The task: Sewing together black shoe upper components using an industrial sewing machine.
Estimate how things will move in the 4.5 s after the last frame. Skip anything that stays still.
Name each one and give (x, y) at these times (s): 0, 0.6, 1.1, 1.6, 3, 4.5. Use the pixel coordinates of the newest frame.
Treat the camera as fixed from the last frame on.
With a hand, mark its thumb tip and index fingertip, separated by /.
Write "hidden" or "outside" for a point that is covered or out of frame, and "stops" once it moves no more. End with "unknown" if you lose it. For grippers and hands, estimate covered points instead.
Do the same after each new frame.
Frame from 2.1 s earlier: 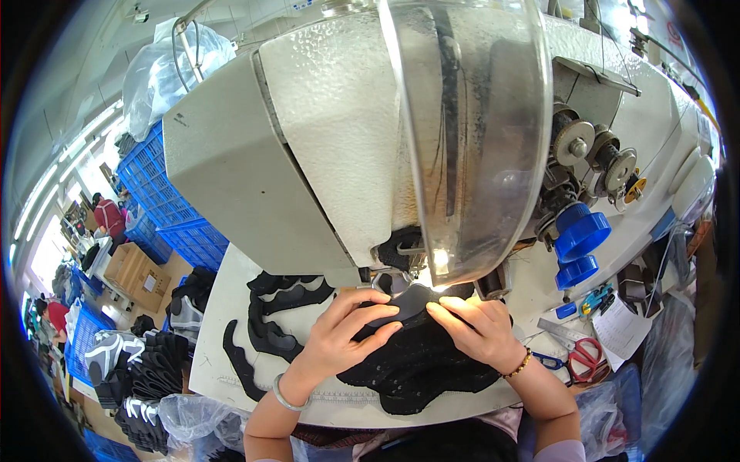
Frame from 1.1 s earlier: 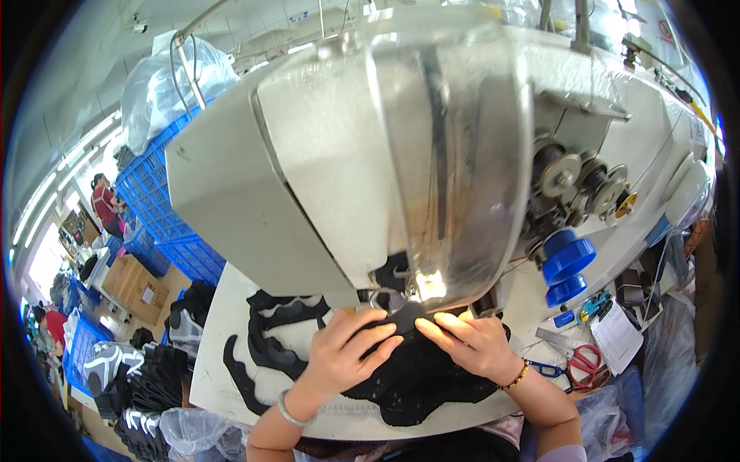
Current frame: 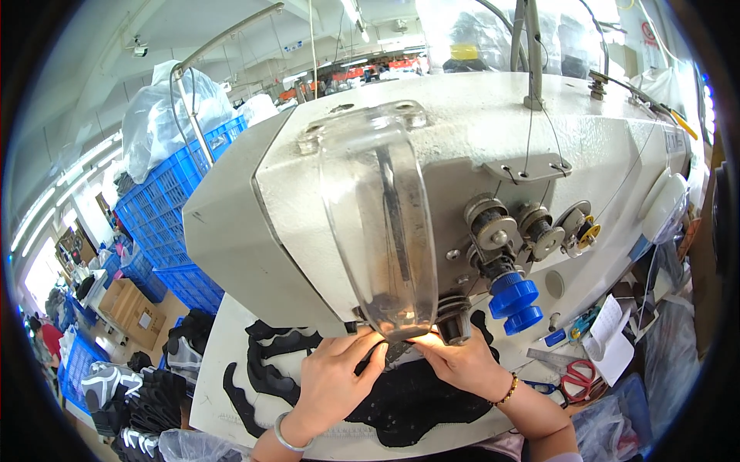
left hand: (382, 351)/(383, 334) (383, 350)/(383, 335) (381, 352)/(383, 341) (387, 361)/(386, 342) (367, 362)/(379, 343) (366, 369)/(377, 351)
right hand: (422, 350)/(406, 337) (426, 355)/(415, 342) (426, 354)/(428, 349) (427, 349)/(409, 336) (379, 369)/(382, 380) (384, 369)/(380, 382)

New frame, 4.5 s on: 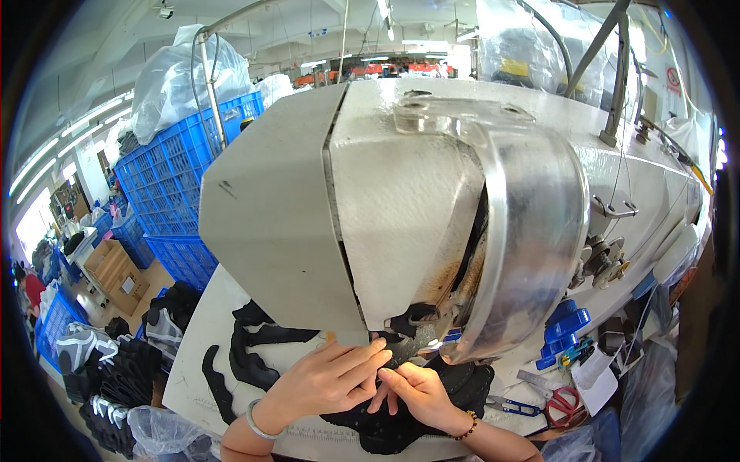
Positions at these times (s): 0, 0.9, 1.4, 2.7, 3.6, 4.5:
black shoe upper piece: (408, 349) (409, 346) (409, 362) (404, 376) stops
left hand: (365, 373)/(380, 356) (381, 373)/(398, 353) (377, 372)/(391, 352) (374, 365)/(389, 346) (382, 369)/(391, 363) (383, 365)/(396, 350)
right hand: (383, 375)/(376, 387) (400, 371)/(388, 390) (419, 382)/(412, 383) (416, 381)/(410, 373) (415, 383)/(408, 384) (424, 376)/(416, 373)

